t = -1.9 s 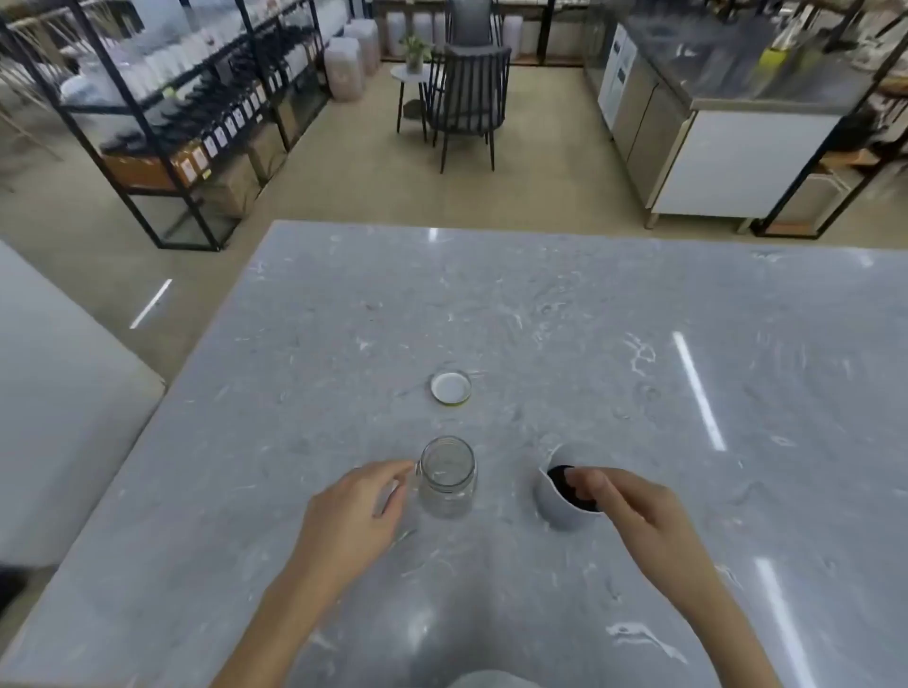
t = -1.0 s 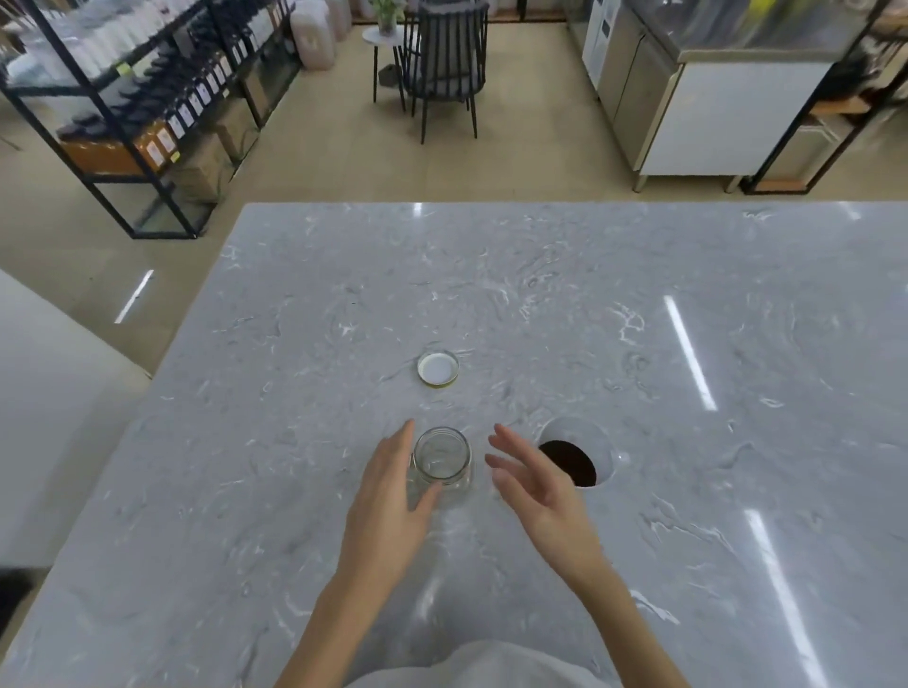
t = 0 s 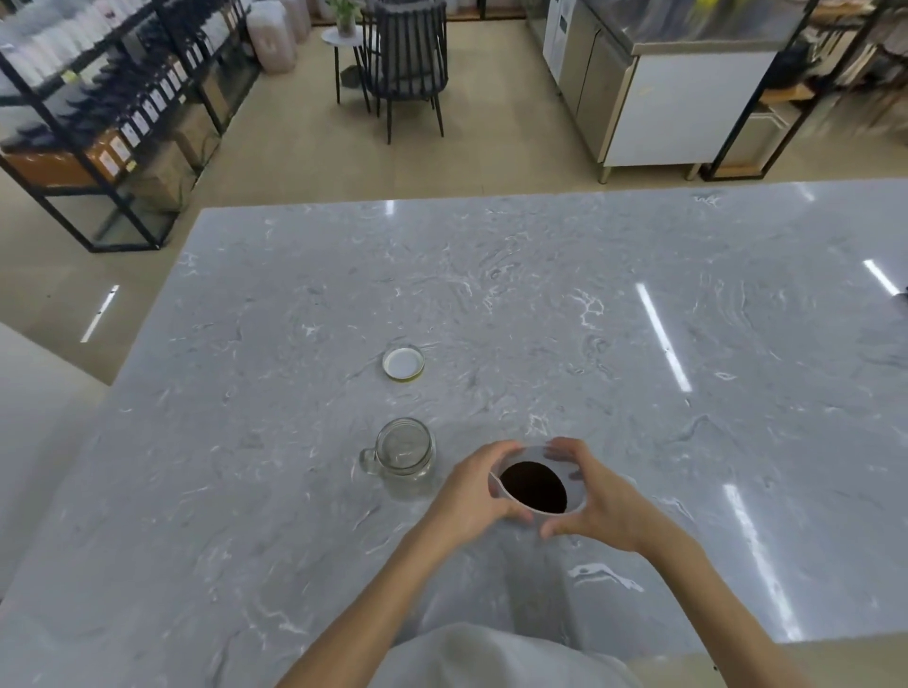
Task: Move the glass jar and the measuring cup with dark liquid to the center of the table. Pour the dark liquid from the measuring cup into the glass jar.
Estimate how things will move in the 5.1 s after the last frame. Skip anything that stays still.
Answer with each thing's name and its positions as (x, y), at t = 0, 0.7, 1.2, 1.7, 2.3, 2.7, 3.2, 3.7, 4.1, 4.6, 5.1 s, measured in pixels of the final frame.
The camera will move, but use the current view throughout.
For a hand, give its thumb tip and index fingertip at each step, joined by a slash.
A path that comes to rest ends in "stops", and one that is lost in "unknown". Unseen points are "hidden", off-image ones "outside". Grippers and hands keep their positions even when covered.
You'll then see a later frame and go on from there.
glass jar with handle: (406, 455) (406, 455) (412, 452) (412, 452) (414, 453) (445, 459) (518, 404) (567, 331) (580, 312) (575, 281) (565, 265)
clear plastic measuring cup: (538, 485) (531, 492) (531, 495) (528, 501) (527, 502) (552, 481) (611, 363) (664, 247) (674, 204) (657, 151) (619, 136)
left hand: (531, 517)/(523, 446) (408, 509)/(366, 413) (436, 493)/(410, 423) (437, 489)/(419, 422) (438, 489)/(410, 422) (466, 501)/(450, 430) (541, 452)/(516, 352) (605, 357)/(553, 301) (631, 320)/(571, 273) (631, 277)/(558, 237) (617, 260)/(551, 226)
right hand: (535, 536)/(545, 443) (521, 527)/(537, 458) (522, 530)/(525, 451) (519, 534)/(524, 454) (510, 535)/(529, 459) (546, 503)/(556, 438) (600, 394)/(563, 298) (615, 306)/(552, 236) (620, 276)/(558, 221) (613, 230)/(543, 185) (596, 211)/(534, 173)

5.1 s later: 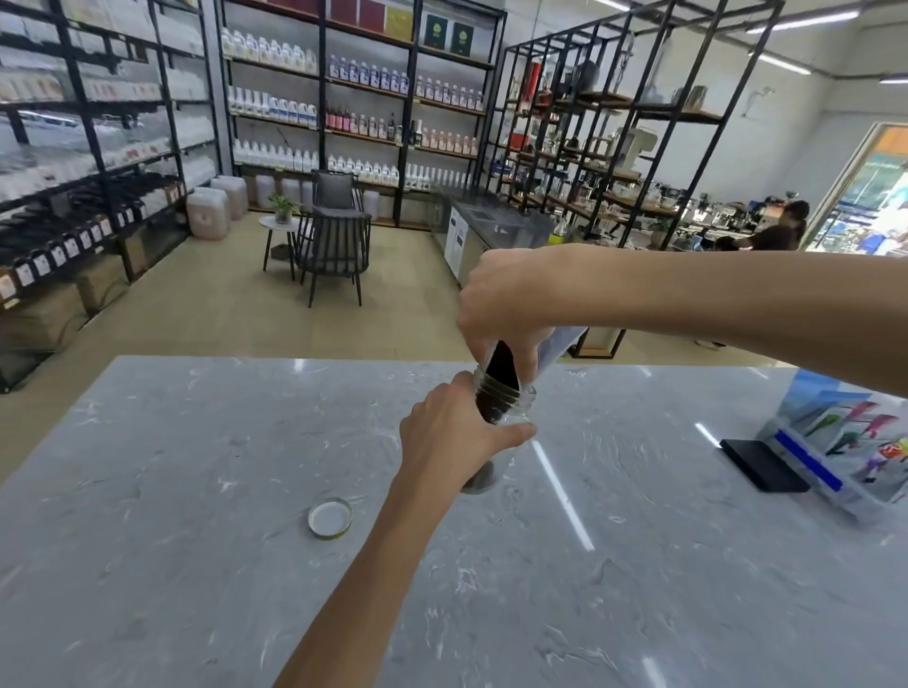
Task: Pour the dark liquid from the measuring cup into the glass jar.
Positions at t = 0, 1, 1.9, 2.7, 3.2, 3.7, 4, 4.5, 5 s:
glass jar with handle: (495, 421) (490, 423) (479, 428) (474, 429) (470, 432) (469, 431) (472, 430) (473, 437) (478, 431)
clear plastic measuring cup: (528, 345) (521, 341) (504, 354) (506, 353) (502, 350) (499, 348) (502, 353) stops
left hand: (532, 419)/(483, 393) (525, 415)/(473, 393) (512, 424)/(454, 400) (508, 426)/(452, 399) (502, 428)/(448, 401) (500, 428)/(444, 402) (503, 427)/(445, 400) stops
right hand: (517, 387)/(473, 358) (510, 387)/(462, 358) (499, 392)/(449, 367) (502, 395)/(447, 361) (496, 397)/(443, 363) (493, 395)/(440, 361) (498, 394)/(443, 362) (501, 400)/(441, 363) (508, 400)/(444, 362)

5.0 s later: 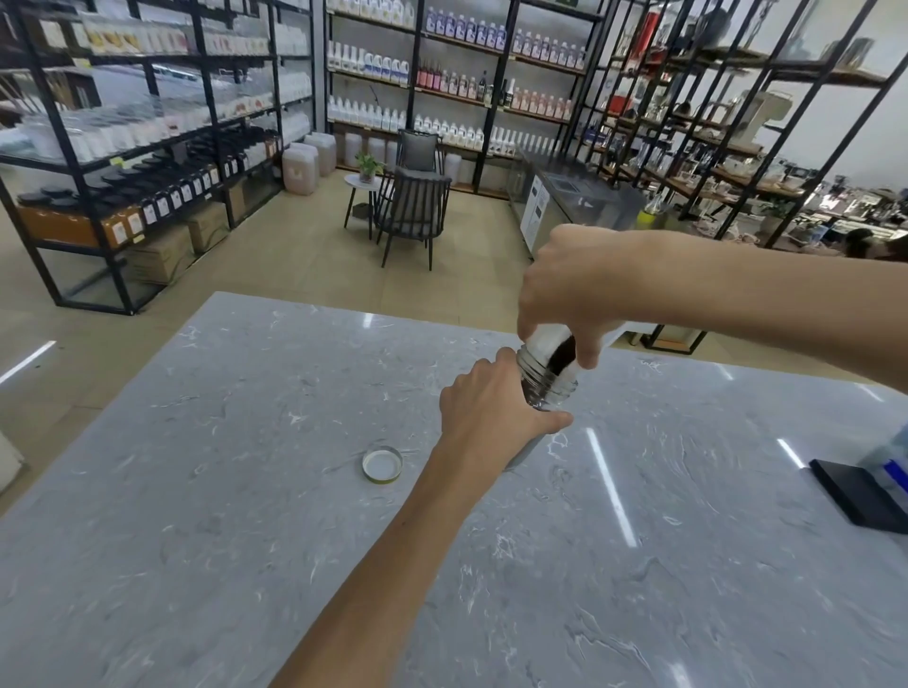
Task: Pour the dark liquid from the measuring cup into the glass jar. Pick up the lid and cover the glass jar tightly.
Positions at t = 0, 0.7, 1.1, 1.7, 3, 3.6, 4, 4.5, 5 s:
glass jar with handle: (538, 403) (528, 404) (531, 411) (519, 418) (448, 459) (424, 543) (412, 559) (399, 557) (369, 571)
clear plastic measuring cup: (579, 329) (568, 326) (553, 345) (544, 338) (528, 418) (521, 548) (514, 568) (505, 547) (505, 547)
left hand: (571, 406)/(513, 370) (564, 409)/(504, 372) (565, 415)/(507, 375) (564, 406)/(512, 379) (478, 482)/(455, 417) (457, 579)/(428, 512) (442, 597)/(419, 526) (415, 598)/(403, 520) (406, 624)/(353, 556)
right hand: (575, 374)/(511, 328) (563, 376)/(499, 329) (573, 383)/(510, 355) (562, 363)/(503, 331) (519, 448)/(513, 377) (514, 591)/(521, 505) (506, 608)/(510, 525) (504, 599)/(516, 506) (401, 588)/(397, 566)

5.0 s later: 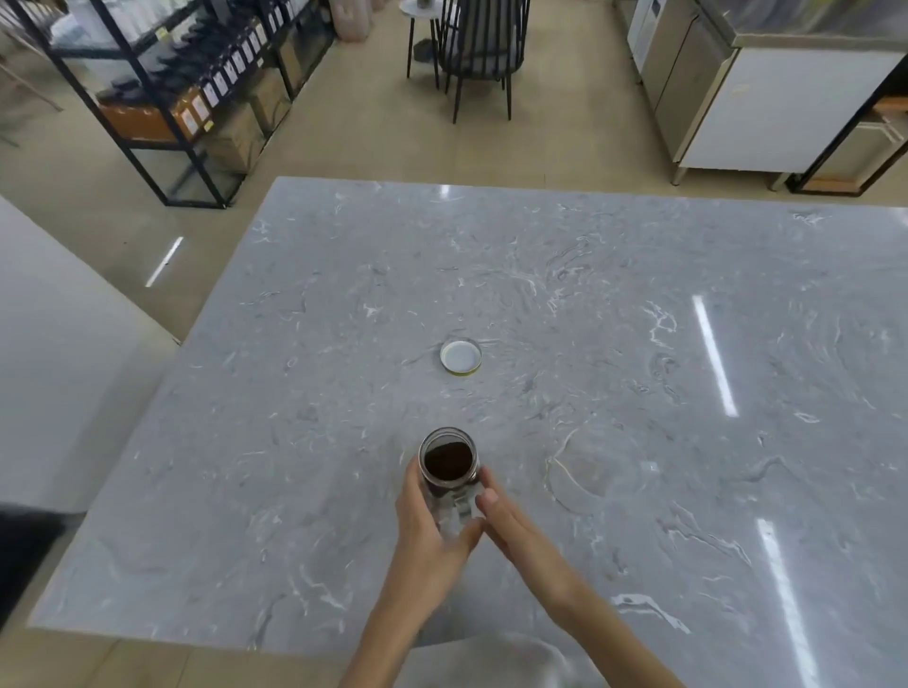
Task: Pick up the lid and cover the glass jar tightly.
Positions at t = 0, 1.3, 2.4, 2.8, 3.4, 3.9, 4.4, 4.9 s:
glass jar with handle: (450, 468) (453, 439) (465, 485) stops
gold metal jar lid: (460, 356) (482, 358) (470, 473) stops
left hand: (488, 515)/(434, 451) (461, 473)/(465, 409) (464, 523)/(475, 447) stops
right hand: (480, 492)/(477, 464) (497, 345)/(472, 355) (453, 504)/(486, 480) (453, 504)/(487, 478) (453, 505)/(484, 480) (453, 507)/(484, 467) (449, 508)/(473, 438) (460, 510)/(482, 442)

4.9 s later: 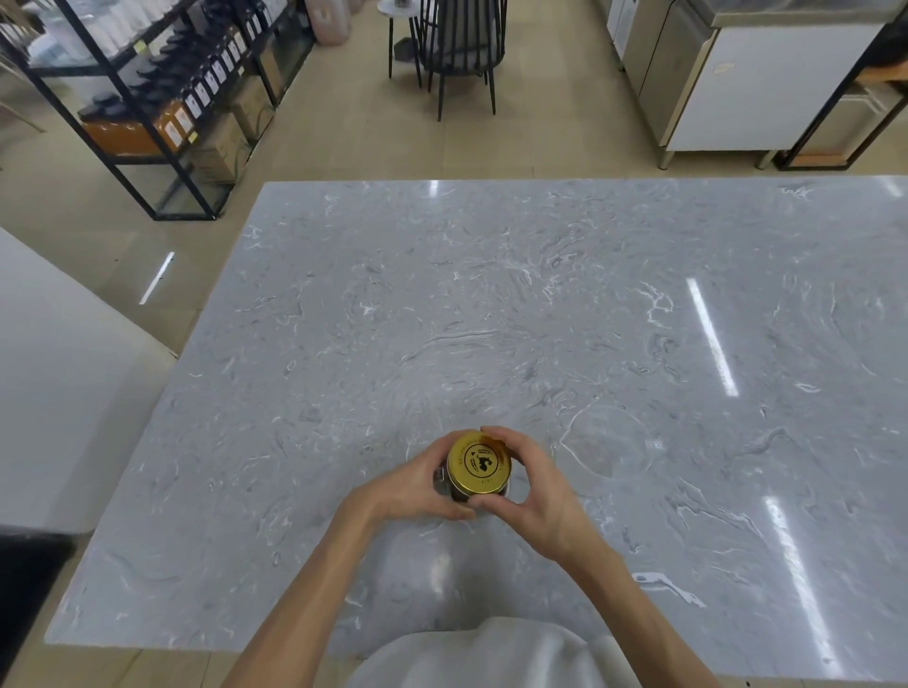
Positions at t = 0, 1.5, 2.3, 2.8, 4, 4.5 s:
glass jar with handle: (474, 475) (471, 478) (458, 474) (452, 487) (467, 460) (468, 476)
gold metal jar lid: (478, 462) (475, 465) (464, 461) (461, 473) (468, 434) (468, 459)
left hand: (474, 515)/(482, 439) (477, 513)/(483, 435) (477, 501)/(466, 437) (480, 501)/(482, 452) (507, 467)/(461, 439) (445, 484)/(420, 456)
right hand: (469, 499)/(487, 431) (463, 509)/(498, 414) (436, 479)/(441, 438) (443, 469)/(442, 466) (497, 469)/(497, 446) (482, 458)/(494, 430)

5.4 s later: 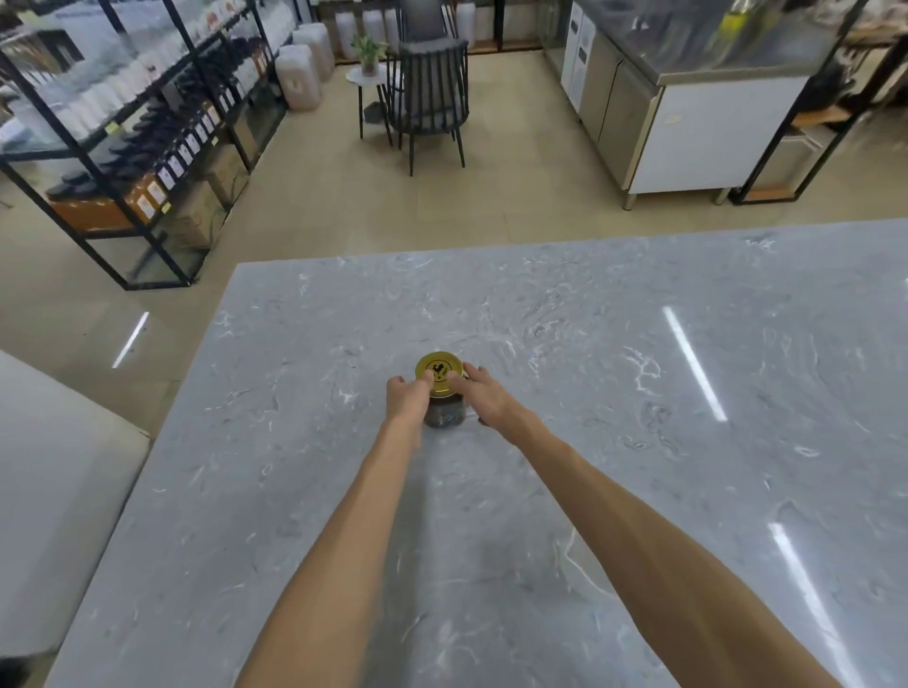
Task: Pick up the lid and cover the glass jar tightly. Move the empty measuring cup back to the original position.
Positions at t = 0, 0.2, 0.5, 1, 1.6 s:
clear plastic measuring cup: (597, 556) (597, 556) (597, 556) (599, 496) (554, 384)
left hand: (425, 368)/(405, 374) (439, 426)/(422, 407) (567, 552)/(554, 527) (555, 477)/(550, 464) (522, 375)/(527, 381)
right hand: (447, 374)/(459, 366) (567, 406)/(556, 397) (671, 553)/(667, 522) (642, 490)/(636, 473) (592, 370)/(585, 368)

